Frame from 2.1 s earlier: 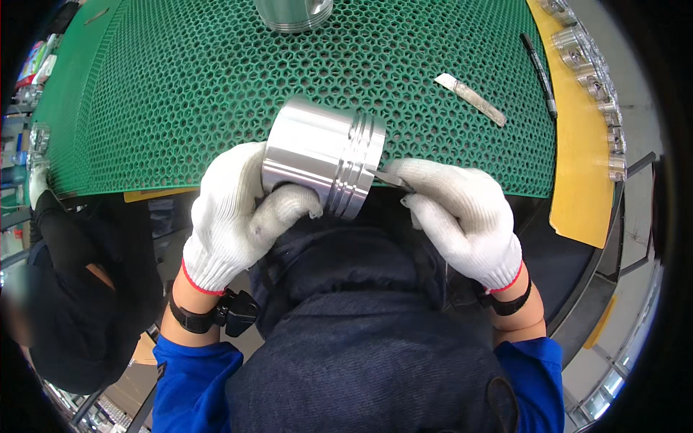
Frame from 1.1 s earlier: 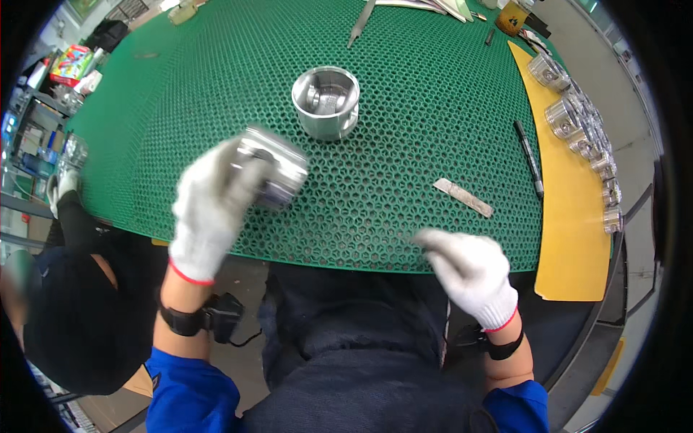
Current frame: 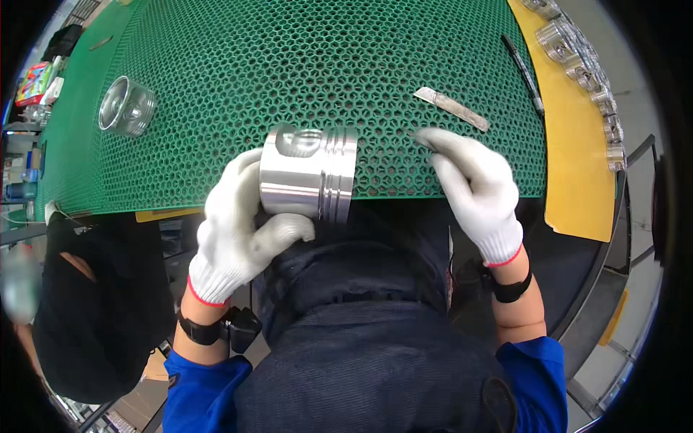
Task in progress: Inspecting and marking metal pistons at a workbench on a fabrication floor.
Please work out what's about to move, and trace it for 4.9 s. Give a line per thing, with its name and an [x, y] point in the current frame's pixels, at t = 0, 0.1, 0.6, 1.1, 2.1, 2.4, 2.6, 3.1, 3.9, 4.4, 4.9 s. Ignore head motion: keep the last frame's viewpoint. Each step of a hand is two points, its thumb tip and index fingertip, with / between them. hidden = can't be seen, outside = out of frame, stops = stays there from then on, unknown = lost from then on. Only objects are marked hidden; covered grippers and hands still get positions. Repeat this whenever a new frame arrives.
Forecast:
silver metal piston: [309, 173] [311, 167] [322, 198] [328, 158] [238, 119] [254, 133] [203, 113] [161, 102] stops
thin metal file: hidden [412, 161] [389, 182] [389, 178] [476, 71] [489, 98] stops
yellow plastic board: [576, 135] [576, 135] [576, 135] [576, 135] [576, 135] [576, 135] [576, 135] [588, 154] [589, 178] [578, 183] [578, 183]
left hand: [302, 218]/[295, 179] [314, 226]/[303, 186] [314, 245]/[298, 198] [321, 180]/[313, 172] [136, 139]/[211, 105] [145, 136]/[229, 104] [142, 118]/[176, 97] [190, 129]/[183, 95] [233, 153]/[235, 129] [227, 159]/[233, 135] [232, 176]/[238, 156]
right hand: [434, 158]/[423, 134] [422, 180]/[400, 162] [401, 191]/[369, 198] [401, 198]/[386, 171] [477, 97]/[467, 62] [495, 122]/[491, 89] [491, 219]/[489, 197] [567, 223]/[541, 199] [573, 273]/[558, 275] [574, 302]/[558, 311] [594, 122]/[591, 91]

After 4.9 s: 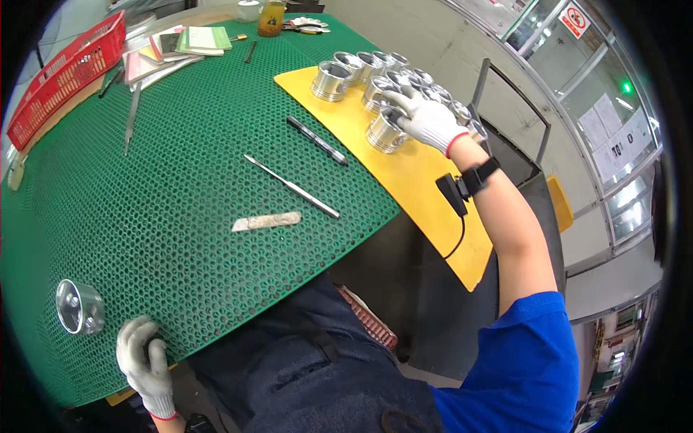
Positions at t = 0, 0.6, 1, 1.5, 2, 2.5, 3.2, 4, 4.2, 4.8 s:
thin metal file: [292, 186] [292, 186] [292, 186] [292, 186] [281, 178] [269, 169] [282, 302] [239, 325] [230, 321] [217, 312]
silver metal piston: [388, 130] [356, 112] [347, 113] [320, 162] [158, 274] [146, 285] [200, 343] [202, 354] [192, 345] [165, 324]
silver metal piston: hidden hidden [335, 88] [290, 110] [126, 253] [125, 259] stops
silver metal piston: hidden hidden hidden [336, 68] [134, 192] [142, 214] stops
left hand: [153, 346]/[148, 330] [149, 343]/[145, 332] [151, 341]/[147, 330] [155, 333]/[151, 324] [165, 329]/[158, 320] [190, 312]/[175, 279] [216, 365]/[188, 342] [216, 370]/[188, 347] [217, 369]/[185, 346] [160, 313]/[157, 301]
right hand: [400, 119]/[386, 96] [357, 107]/[340, 71] [351, 106]/[349, 90] [338, 121]/[325, 102] [156, 231]/[138, 223] [290, 178]/[270, 166] [292, 312]/[267, 299] [253, 333]/[230, 324] [249, 329]/[221, 320] [249, 306]/[211, 303]

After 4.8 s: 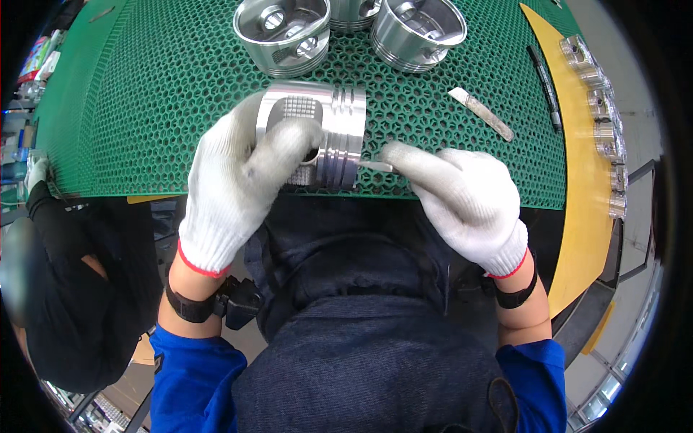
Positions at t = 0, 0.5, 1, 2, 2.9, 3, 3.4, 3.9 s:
thin metal file: [379, 167] [407, 170] [446, 127] [414, 176] [404, 187] [401, 183] [396, 177] [468, 134]
silver metal piston: [312, 136] [287, 105] [91, 90] hidden hidden hidden hidden hidden
silver metal piston: [283, 35] [283, 35] [283, 35] [331, 196] [343, 154] [347, 143] [358, 114] [163, 52]
left hand: [307, 118]/[302, 104] [219, 76]/[264, 76] [152, 83]/[140, 46] [331, 247]/[320, 201] [350, 196]/[328, 162] [351, 173]/[334, 149] [354, 102]/[342, 93] [167, 57]/[156, 28]
right hand: [420, 186]/[388, 152] [437, 186]/[416, 159] [464, 147]/[451, 116] [428, 195]/[397, 183] [436, 206]/[412, 174] [436, 204]/[414, 174] [434, 194]/[410, 164] [482, 156]/[478, 133]

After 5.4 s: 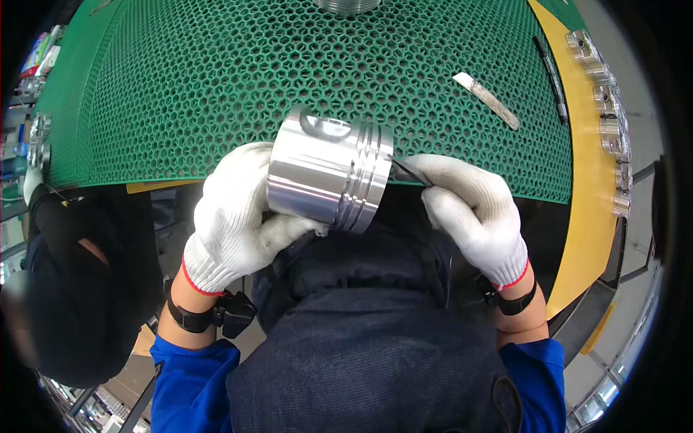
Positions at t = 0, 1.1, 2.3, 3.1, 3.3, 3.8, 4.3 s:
thin metal file: [412, 172] [457, 128] [435, 172] [406, 168] [416, 144] [400, 149] hidden
silver metal piston: [330, 170] [166, 45] [117, 57] stops
silver metal piston: [348, 4] [348, 4] [313, 154] [335, 142] [346, 113] [362, 78] [352, 130]
left hand: [326, 221]/[316, 169] [171, 53]/[162, 29] [314, 211]/[305, 170] [324, 189]/[310, 156] [335, 136]/[321, 119] [357, 58]/[337, 67] [323, 162]/[313, 133]
right hand: [423, 200]/[403, 170] [476, 151]/[470, 128] [449, 193]/[428, 161] [420, 191]/[405, 159] [430, 169]/[419, 136] [436, 167]/[417, 135] [503, 116]/[501, 77]

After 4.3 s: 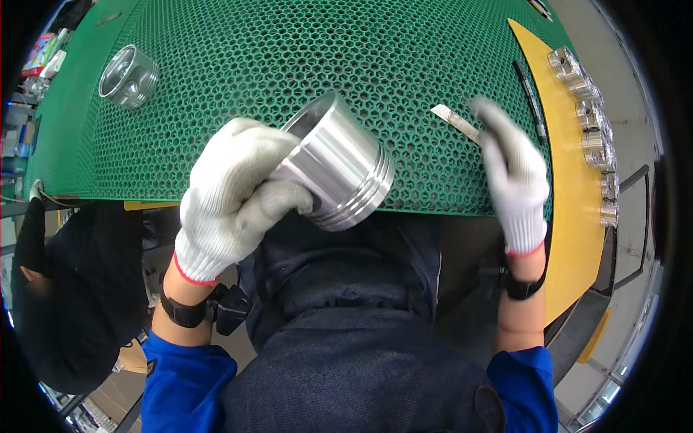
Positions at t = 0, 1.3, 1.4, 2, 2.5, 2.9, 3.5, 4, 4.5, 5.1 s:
thin metal file: hidden [510, 118] [510, 118] [510, 118] [510, 118] [510, 118] [510, 118] [510, 118] [507, 109] [504, 99]
silver metal piston: [334, 162] [94, 148] [94, 148] hidden hidden hidden hidden hidden hidden hidden
silver metal piston: hidden hidden hidden [599, 150] [587, 151] [586, 150] [584, 148] [577, 158] [409, 103] [384, 88]
silver metal piston: hidden hidden hidden [595, 117] [586, 117] [585, 114] [587, 118] [582, 120] [329, 45] [303, 51]
silver metal piston: hidden hidden hidden hidden hidden hidden hidden hidden [449, 28] [417, 53]
silver metal piston: hidden hidden hidden hidden hidden hidden hidden [597, 134] [380, 4] [353, 21]
left hand: [309, 189]/[302, 163] [195, 146]/[185, 112] [194, 151]/[186, 117] [195, 141]/[201, 122] [217, 136]/[214, 124] [218, 131]/[214, 121] [194, 141]/[197, 129] [214, 129]/[217, 117] [248, 139]/[251, 127] [335, 191]/[370, 153]
right hand: [479, 141]/[477, 105] [613, 330]/[615, 271] [629, 312]/[626, 248] [614, 156]/[612, 144] [599, 142]/[591, 116] [593, 149]/[589, 115] [588, 148]/[588, 117] [585, 152]/[585, 131] [395, 67]/[369, 52] [511, 119]/[508, 103]

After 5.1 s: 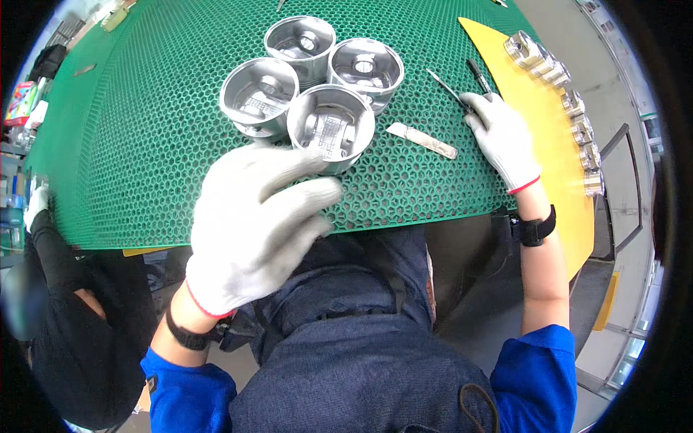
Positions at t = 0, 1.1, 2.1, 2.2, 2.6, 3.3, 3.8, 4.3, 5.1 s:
thin metal file: [459, 100] [352, 219] [331, 212] [330, 212] [385, 176] [380, 177] [353, 214] [334, 219] [326, 195]
silver metal piston: [330, 128] [287, 245] [282, 172] [282, 170] [165, 166] [105, 153] hidden hidden hidden
silver metal piston: [260, 97] [260, 97] [260, 97] [260, 97] [260, 97] [231, 128] [264, 232] [272, 231] [272, 172]
left hand: [304, 224]/[325, 188] [276, 273]/[269, 232] [280, 181]/[264, 165] [279, 179]/[265, 163] [156, 176]/[150, 157] [225, 167]/[214, 145] [262, 260]/[249, 234] [258, 261]/[250, 232] [254, 178]/[247, 178]
right hand: [470, 117]/[464, 102] [369, 236]/[346, 220] [381, 219]/[342, 197] [381, 219]/[342, 197] [413, 188]/[391, 166] [409, 189]/[389, 163] [368, 233]/[345, 214] [349, 241]/[328, 217] [368, 202]/[337, 183]

